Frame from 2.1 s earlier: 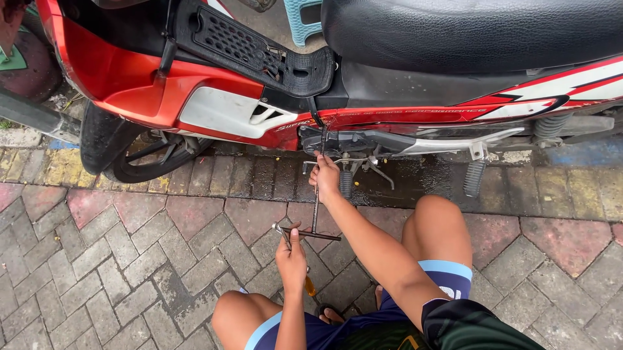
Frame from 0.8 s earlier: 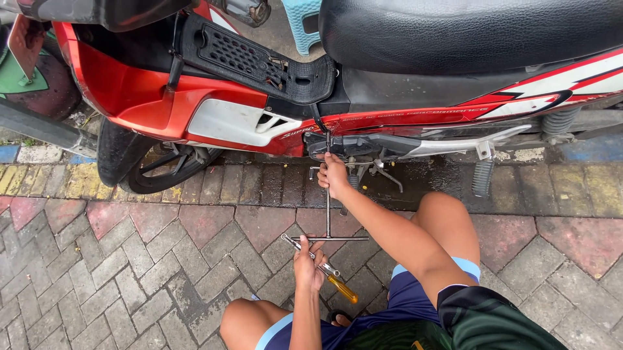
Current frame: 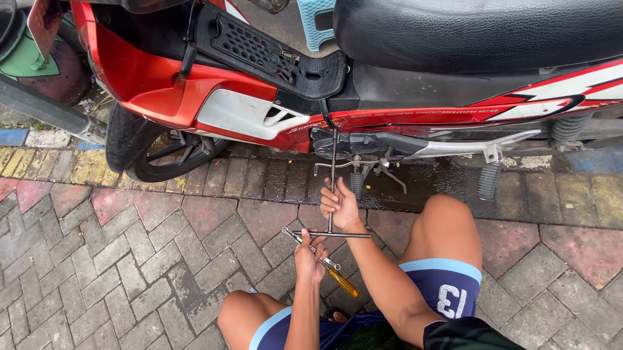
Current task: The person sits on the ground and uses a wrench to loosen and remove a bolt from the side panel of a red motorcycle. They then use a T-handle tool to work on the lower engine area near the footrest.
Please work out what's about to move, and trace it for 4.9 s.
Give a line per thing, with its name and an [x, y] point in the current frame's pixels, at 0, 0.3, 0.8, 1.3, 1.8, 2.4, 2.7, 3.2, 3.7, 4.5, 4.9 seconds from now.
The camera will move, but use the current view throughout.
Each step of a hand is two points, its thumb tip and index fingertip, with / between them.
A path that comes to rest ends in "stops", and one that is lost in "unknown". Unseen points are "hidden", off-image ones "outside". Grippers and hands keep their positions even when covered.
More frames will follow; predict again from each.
ring spanner and yellow-handled screwdriver: [322, 262] [307, 272] [298, 270] [312, 263] [315, 259] [318, 256] [318, 262] [318, 268] [307, 264] [310, 267] [314, 250]
left hand: [300, 231]/[312, 231] [296, 242]/[303, 247] [306, 258]/[304, 231] [324, 245]/[312, 230] [332, 244]/[323, 227] [322, 231]/[326, 235] [313, 231]/[325, 237] [308, 235]/[326, 244] [315, 240]/[312, 234] [312, 239]/[303, 233] [326, 232]/[322, 234]
right hand: [342, 176]/[328, 178] [337, 176]/[331, 184] [339, 174]/[332, 182] [340, 173]/[331, 183] [340, 172]/[329, 182] [337, 169]/[329, 180] [331, 181]/[323, 183] [329, 187]/[325, 188] [328, 183]/[330, 184] stops

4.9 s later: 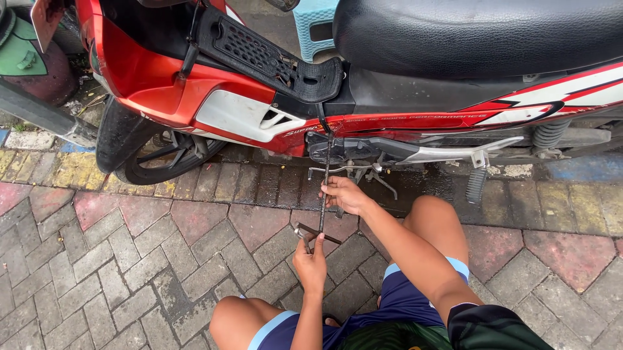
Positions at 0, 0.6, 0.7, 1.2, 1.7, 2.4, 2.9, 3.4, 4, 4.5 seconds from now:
ring spanner and yellow-handled screwdriver: [309, 254] [302, 263] [306, 260] [311, 266] [310, 262] [306, 273] [310, 260] [310, 264] [312, 247] [313, 264]
left hand: [320, 236]/[316, 238] [313, 244]/[307, 244] [315, 246]/[308, 234] [317, 240]/[319, 242] [319, 247]/[313, 237] [308, 246]/[311, 252] [319, 242]/[314, 242] [315, 242]/[316, 241] [317, 233]/[317, 236] [314, 235]/[315, 236]
right hand: [323, 189]/[321, 187] [324, 188]/[322, 187] [324, 188]/[323, 187] [324, 187]/[315, 185] [321, 188]/[320, 188] [324, 188]/[319, 187] [324, 185]/[323, 187] [326, 185]/[321, 184] [325, 179]/[326, 181] [327, 177]/[326, 180]

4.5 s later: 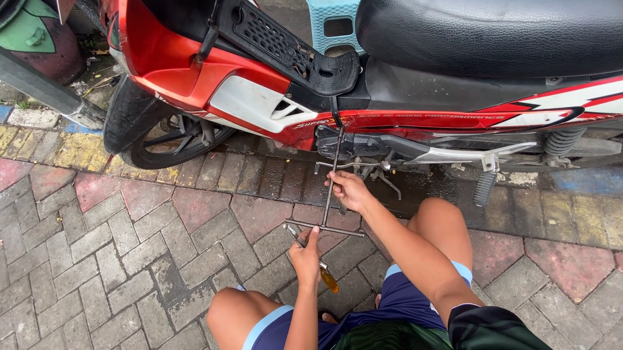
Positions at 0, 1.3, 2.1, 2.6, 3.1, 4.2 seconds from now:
ring spanner and yellow-handled screwdriver: [313, 259] [317, 257] [321, 264] [320, 258] [325, 267] [334, 266]
left hand: [316, 230]/[317, 231] [310, 227]/[315, 223] [309, 235]/[310, 233] [326, 247]/[320, 242] [315, 240]/[327, 243] [335, 239]/[345, 249]
right hand: [331, 172]/[330, 175] [340, 141]/[337, 143] [341, 128]/[334, 131] [341, 137]/[336, 140] [345, 140]/[338, 140] [342, 134]/[338, 137]

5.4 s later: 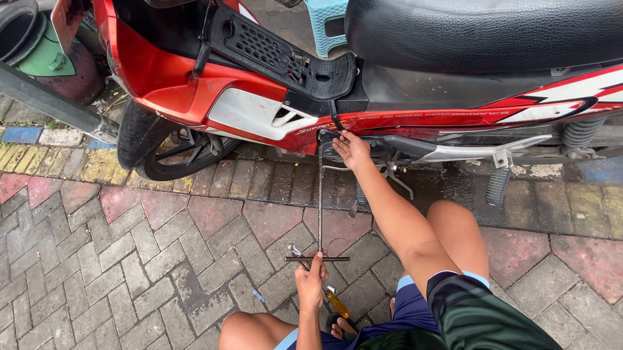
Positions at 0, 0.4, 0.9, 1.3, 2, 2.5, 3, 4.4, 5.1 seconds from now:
T-handle socket wrench: [320, 202] [307, 210] stops

